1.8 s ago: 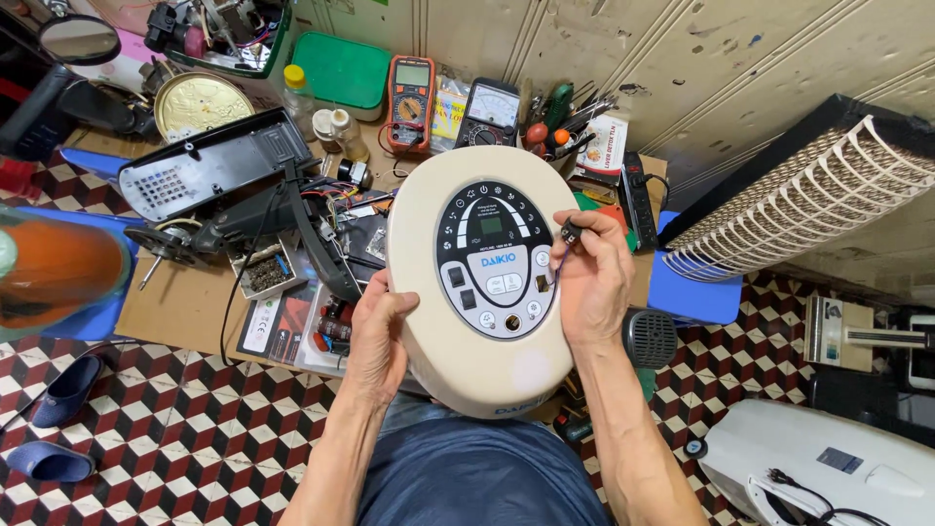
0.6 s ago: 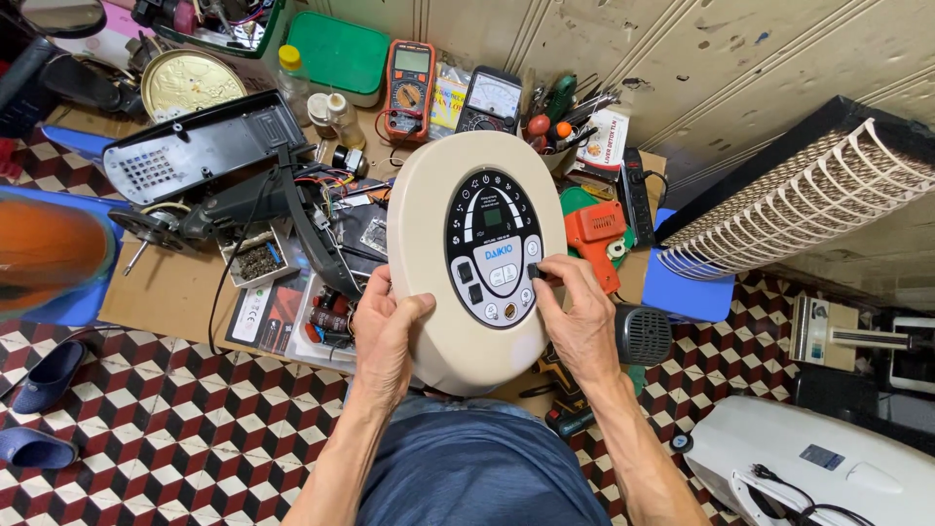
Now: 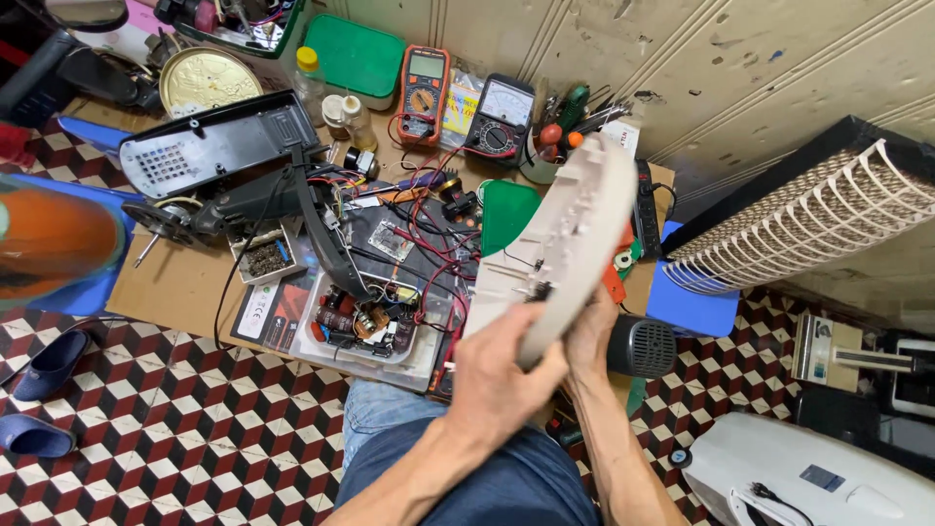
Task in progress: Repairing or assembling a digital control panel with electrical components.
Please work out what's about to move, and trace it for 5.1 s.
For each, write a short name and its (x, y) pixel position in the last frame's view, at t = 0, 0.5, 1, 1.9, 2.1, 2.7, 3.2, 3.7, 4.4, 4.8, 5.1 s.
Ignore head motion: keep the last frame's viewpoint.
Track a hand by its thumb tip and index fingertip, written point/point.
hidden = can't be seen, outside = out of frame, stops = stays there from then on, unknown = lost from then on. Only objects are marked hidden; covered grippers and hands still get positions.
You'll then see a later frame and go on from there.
beige oval Daikio control panel cover: (562, 251) (593, 286) (596, 290) (623, 268) (518, 249) (468, 292) (468, 310) (474, 329) (492, 330) stops
small black rocker switch: (539, 264) (561, 247) (566, 248) (584, 267) (570, 270) (524, 302) (508, 324) (511, 334) (509, 343) (505, 343) (500, 342)
left hand: (552, 343)/(543, 307) (607, 413)/(628, 370) (609, 417)/(634, 375) (600, 384)/(615, 347) (485, 325)/(492, 297) (376, 310)/(391, 285) (360, 306)/(386, 287) (372, 323)/(376, 302) (498, 360)/(496, 330) (499, 359)/(501, 335) (491, 355)/(495, 333)
right hand: (539, 285)/(545, 270) (550, 267)/(556, 252) (582, 303)/(587, 292) (581, 281)/(588, 267) (573, 277)/(581, 262) (575, 290)/(576, 272) (543, 315)/(525, 299) (554, 328)/(531, 308) (549, 346)/(529, 318) (546, 348)/(527, 316) (542, 350)/(522, 317)

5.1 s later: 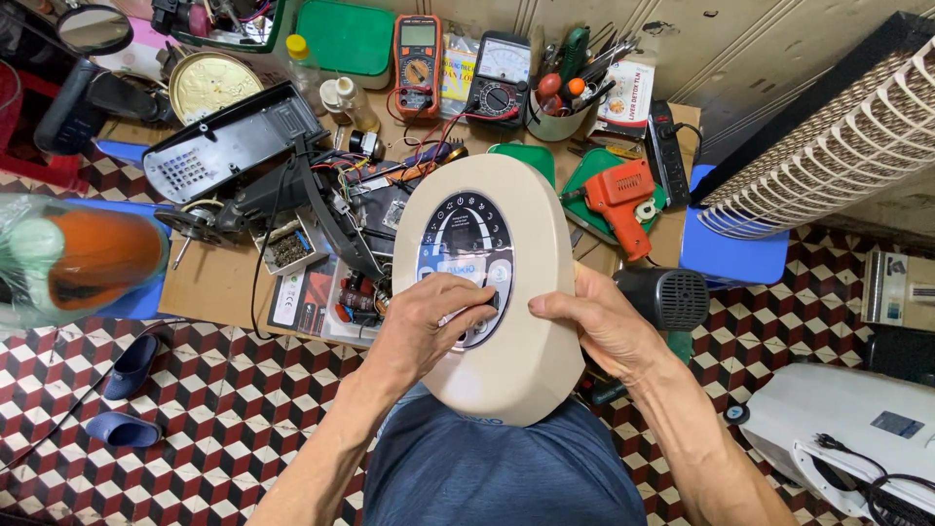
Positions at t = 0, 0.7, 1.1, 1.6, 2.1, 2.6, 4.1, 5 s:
beige oval Daikio control panel cover: (484, 286) (485, 286) (478, 283) (470, 276) (471, 267) (466, 269) (481, 266) (486, 267)
small black rocker switch: (494, 300) (494, 299) (483, 309) (478, 320) (492, 304) (485, 301) (527, 278) (535, 281)
left hand: (485, 314)/(488, 291) (484, 316)/(489, 291) (476, 311)/(474, 306) (474, 320)/(459, 317) (487, 317)/(478, 290) (477, 316)/(480, 292) (418, 288)/(440, 279) (430, 294)/(448, 280)
right hand: (536, 304)/(519, 273) (538, 304)/(519, 271) (530, 317)/(510, 283) (534, 342)/(509, 302) (551, 324)/(520, 288) (543, 315)/(515, 286) (543, 268)/(547, 242) (537, 275)/(559, 244)

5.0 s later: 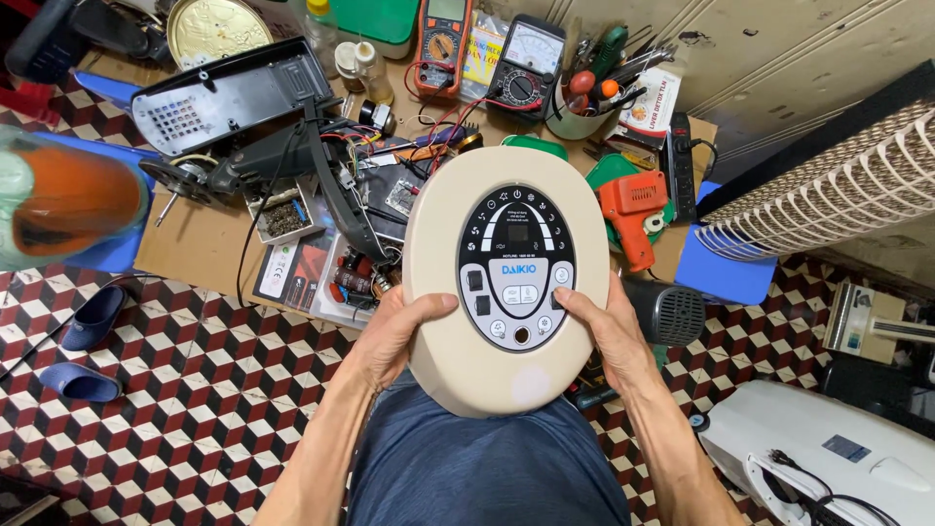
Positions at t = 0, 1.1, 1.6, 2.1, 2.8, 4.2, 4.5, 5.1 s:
left hand: (450, 303)/(465, 287) (462, 303)/(456, 268) (454, 295)/(418, 252) (479, 307)/(412, 246) (475, 307)/(406, 244) (430, 274)/(405, 244) (463, 284)/(407, 252) (456, 288)/(404, 255)
right hand: (559, 293)/(580, 261) (563, 298)/(583, 259) (562, 299)/(590, 259) (560, 308)/(590, 259) (562, 302)/(599, 257) (555, 304)/(587, 252) (560, 309)/(602, 253) (555, 313)/(602, 253)

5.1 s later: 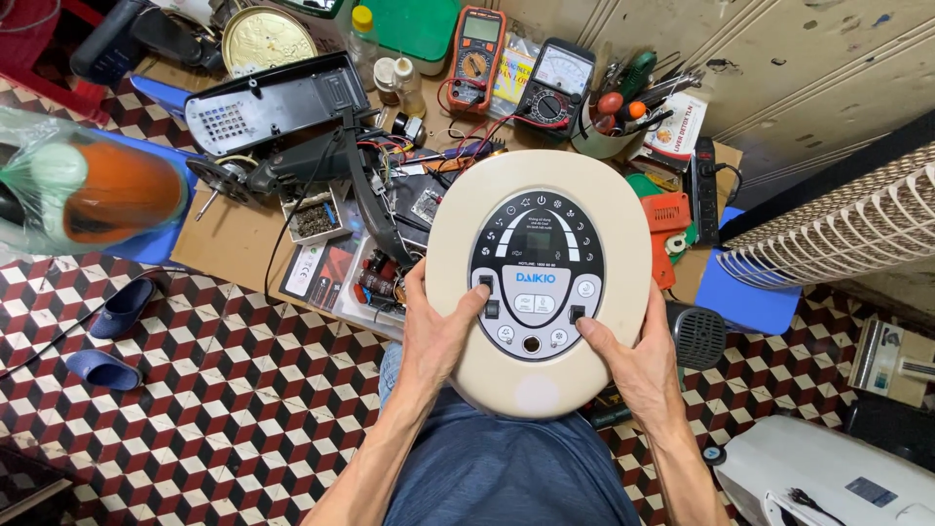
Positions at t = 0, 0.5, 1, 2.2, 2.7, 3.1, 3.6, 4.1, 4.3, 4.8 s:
beige oval Daikio control panel cover: (536, 281) (528, 280) (529, 281) (530, 279) (525, 280) (512, 273) (580, 172) (582, 199) (580, 234) (595, 286)
small black rocker switch: (577, 313) (566, 314) (569, 310) (570, 310) (567, 306) (561, 297) (565, 156) (568, 179) (568, 209) (565, 262)
left hand: (483, 294)/(432, 259) (468, 278)/(430, 270) (477, 292)/(429, 263) (477, 284)/(428, 264) (481, 281)/(435, 261) (460, 270)/(423, 258) (576, 254)/(597, 230) (570, 291)/(595, 268) (568, 329)/(604, 303) (550, 294)/(554, 254)
right hand: (579, 323)/(628, 268) (571, 326)/(626, 266) (571, 321)/(625, 263) (574, 309)/(623, 263) (576, 305)/(623, 259) (571, 297)/(602, 256) (638, 318)/(651, 307) (626, 311)/(609, 296) (622, 297)/(625, 276) (662, 327)/(662, 296)

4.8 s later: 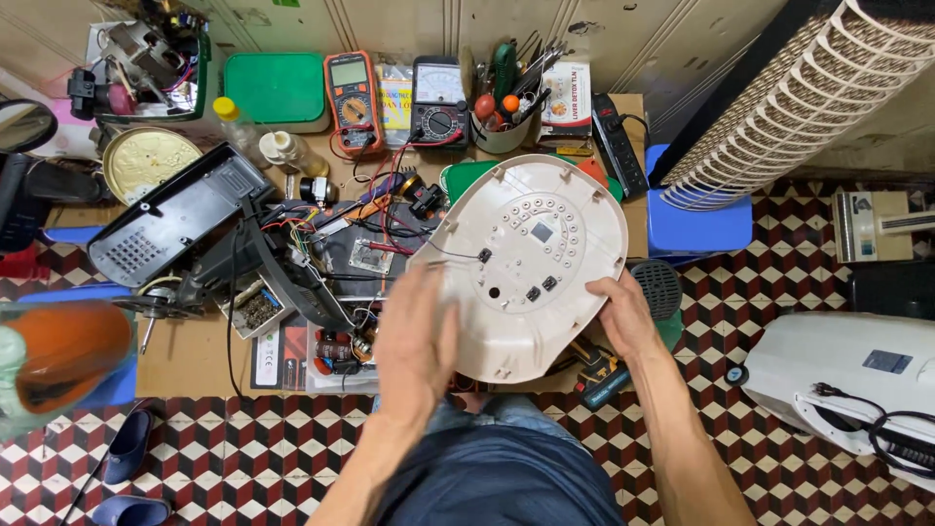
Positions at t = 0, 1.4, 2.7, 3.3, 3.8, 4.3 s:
beige oval Daikio control panel cover: (522, 267) (621, 274) (588, 239) (554, 257) (480, 268) (475, 268)
small black rocker switch: (485, 256) (575, 274) (548, 245) (522, 262) (456, 277) (455, 280)
red multimeter probe with lead: hidden (458, 325) (410, 349) (326, 272) (378, 276) (462, 298)
black multimeter probe with lead: hidden (466, 349) (411, 337) (308, 271) (364, 284) (437, 323)
left hand: (451, 307)/(436, 269) (445, 357)/(443, 337) (414, 365)/(400, 365) (286, 288)/(300, 316) (374, 313)/(384, 281) (496, 440)/(489, 435)
right hand: (592, 284)/(586, 253) (715, 251)/(702, 241) (670, 206)/(658, 198) (630, 206)/(613, 203) (530, 220)/(516, 222) (544, 287)/(479, 295)

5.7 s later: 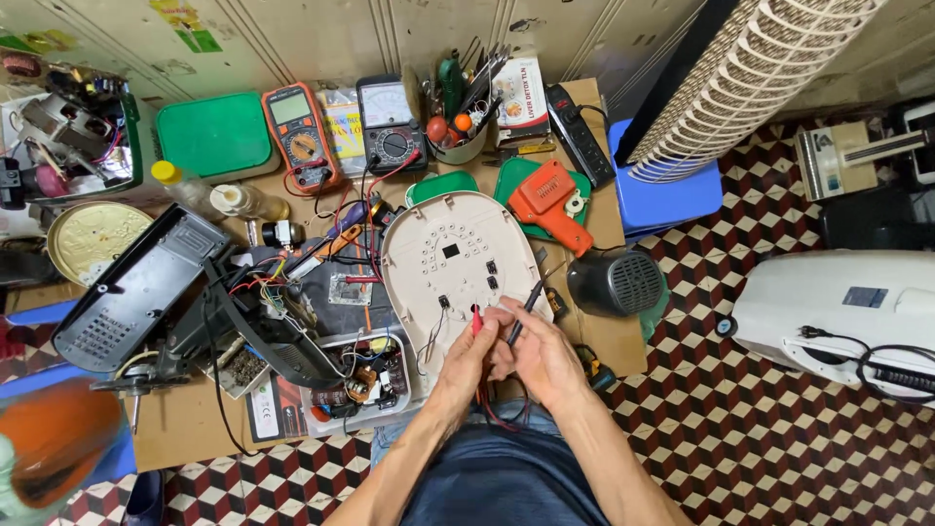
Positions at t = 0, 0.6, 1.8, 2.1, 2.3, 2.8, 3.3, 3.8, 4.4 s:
red multimeter probe with lead: (476, 321) (479, 299) (481, 283) stops
black multimeter probe with lead: (524, 311) (528, 281) (510, 284) stops
left hand: (489, 322)/(511, 323) (478, 279)/(483, 273) (486, 271)/(485, 270) stops
right hand: (524, 310)/(501, 301) (523, 287)/(515, 277) (510, 285)/(499, 274) (510, 282)/(499, 272) (512, 285)/(502, 275) stops

